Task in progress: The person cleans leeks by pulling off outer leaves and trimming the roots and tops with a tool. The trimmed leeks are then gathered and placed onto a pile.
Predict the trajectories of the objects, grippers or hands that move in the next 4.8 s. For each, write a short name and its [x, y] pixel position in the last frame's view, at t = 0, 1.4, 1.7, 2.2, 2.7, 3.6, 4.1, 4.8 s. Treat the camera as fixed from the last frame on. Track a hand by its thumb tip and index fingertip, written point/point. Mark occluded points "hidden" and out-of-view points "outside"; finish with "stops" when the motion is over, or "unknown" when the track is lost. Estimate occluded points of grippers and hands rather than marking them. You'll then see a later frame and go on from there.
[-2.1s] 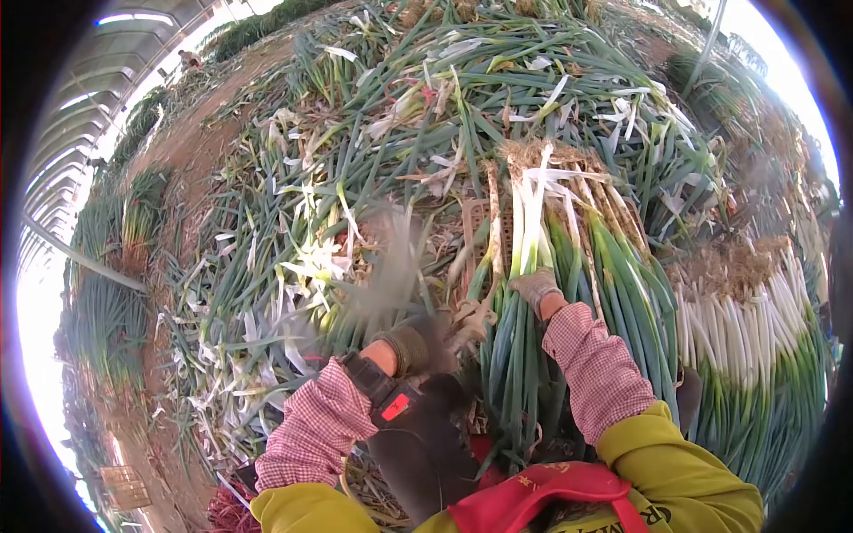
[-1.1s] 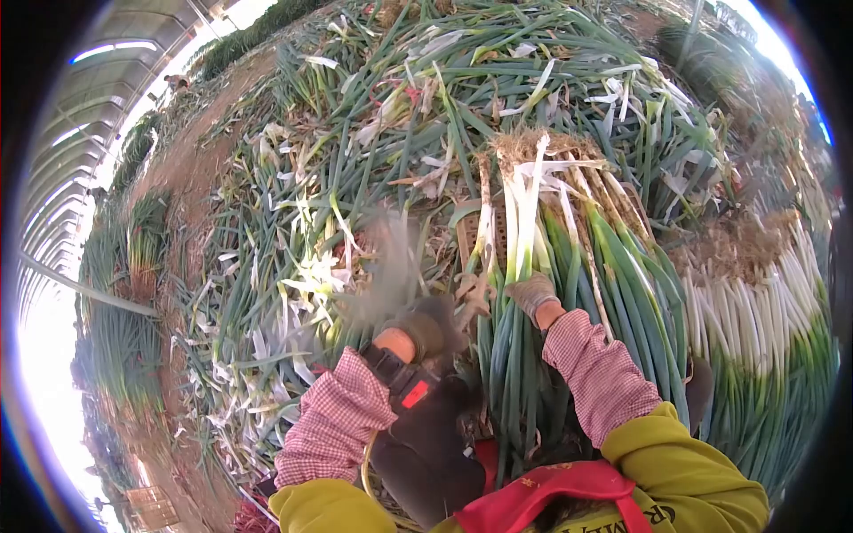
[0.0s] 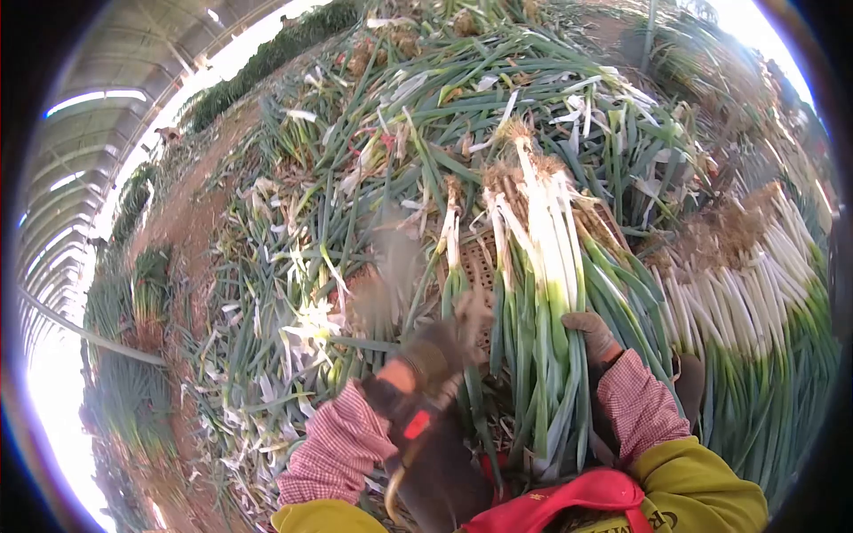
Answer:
handheld leek cleaning tool: [472, 317] hidden hidden hidden [536, 426] stops
bunch of leeks: [557, 273] [615, 398] [532, 464] [541, 431] [559, 412] [538, 458] [529, 491] hidden
left hand: [478, 355]/[477, 306] [317, 297]/[300, 275] [442, 278]/[426, 254] [178, 341]/[164, 325] [347, 446]/[340, 403] [399, 330]/[375, 288] [360, 405]/[333, 361] [402, 371]/[379, 339]
right hand: [563, 318]/[547, 310] [662, 479]/[622, 472] [620, 514]/[571, 494] [616, 496]/[573, 476] [617, 484]/[579, 464] [609, 513]/[570, 489] [601, 529]/[570, 511] unknown

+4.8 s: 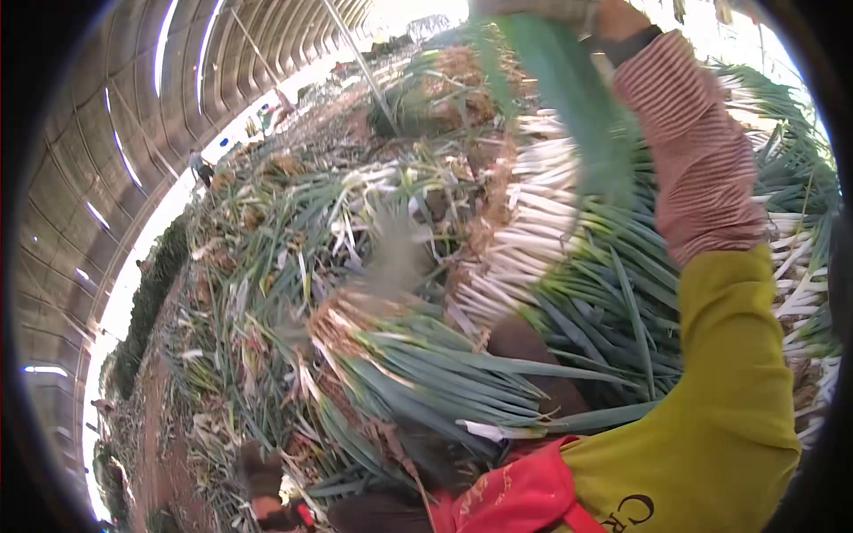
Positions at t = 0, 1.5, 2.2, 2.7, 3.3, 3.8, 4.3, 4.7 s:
handheld leek cleaning tool: [386, 437] [321, 459] [364, 453] [387, 462] [377, 438] [363, 436] [395, 453] [380, 430]
leek: hidden hidden [368, 407] [370, 414] [388, 419] [383, 410] [386, 400] [399, 409]
left hand: [276, 456]/[256, 445] [356, 469]/[342, 468] [393, 462]/[375, 457] [416, 478]/[396, 475] [399, 448]/[381, 445] [385, 449]/[374, 435] [424, 475]/[409, 464] [403, 442]/[389, 440]
right hand: [475, 3]/outside [342, 426]/[333, 416] [456, 396]/[445, 385] [397, 416]/[396, 410] [421, 427]/[422, 420] [411, 425]/[416, 415] [411, 414]/[416, 404] [426, 425]/[432, 414]

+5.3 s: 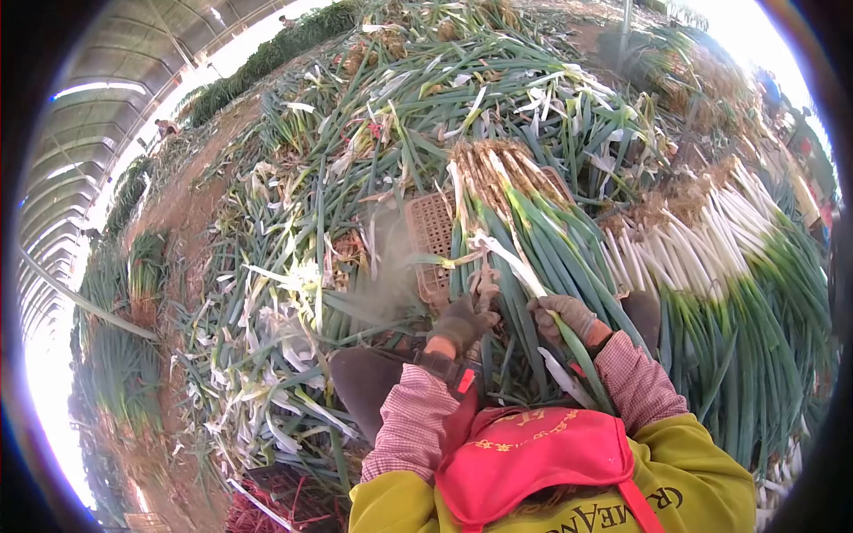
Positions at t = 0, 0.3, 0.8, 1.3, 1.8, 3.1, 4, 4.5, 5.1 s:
handheld leek cleaning tool: [484, 284] [444, 294] [435, 300] [492, 316] [482, 272] [490, 313] [469, 313] [459, 312] [459, 312]
leek: [529, 280] [541, 246] [462, 268] [588, 262] [605, 301] [522, 247] [660, 204] [610, 268] [629, 317]
leek: hidden [459, 216] [459, 216] [459, 216] [459, 216] [509, 257] [650, 217] [611, 285] [635, 327]
left hand: [490, 322]/[473, 302] [459, 312]/[448, 298] [452, 312]/[424, 309] [488, 351]/[473, 332] [491, 297]/[473, 287] [494, 352]/[471, 334] [512, 234]/[456, 179] [348, 119]/[348, 119] [448, 207]/[474, 178]
right hand: [540, 300]/[534, 308] [560, 277]/[546, 283] [469, 304]/[479, 297] [596, 307]/[600, 306] [614, 376]/[625, 370] [535, 287]/[539, 276] [678, 293]/[663, 276] [658, 381]/[638, 366] [667, 383]/[664, 363]

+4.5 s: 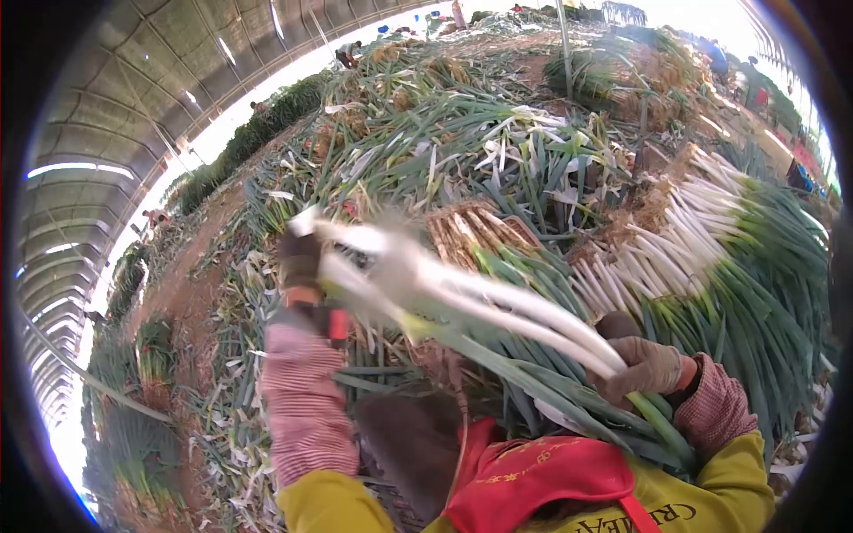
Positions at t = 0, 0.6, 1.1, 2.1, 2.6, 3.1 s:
leek: [540, 309] [574, 345] [678, 250] [685, 252] hidden hidden
leek: [526, 328] [630, 361] [752, 295] [687, 246] hidden hidden
thin leek: hidden hidden hidden hidden [655, 241] [589, 298]
left hand: [313, 221]/[315, 220] [401, 287]/[417, 259] [439, 262]/[433, 225] [434, 360]/[426, 364] [557, 335]/[554, 328] [554, 282]/[564, 287]
right hand: [606, 397]/[588, 387] [630, 395]/[623, 377] [742, 309]/[742, 288] [695, 264]/[694, 260] [685, 269]/[688, 268] [698, 260]/[697, 257]

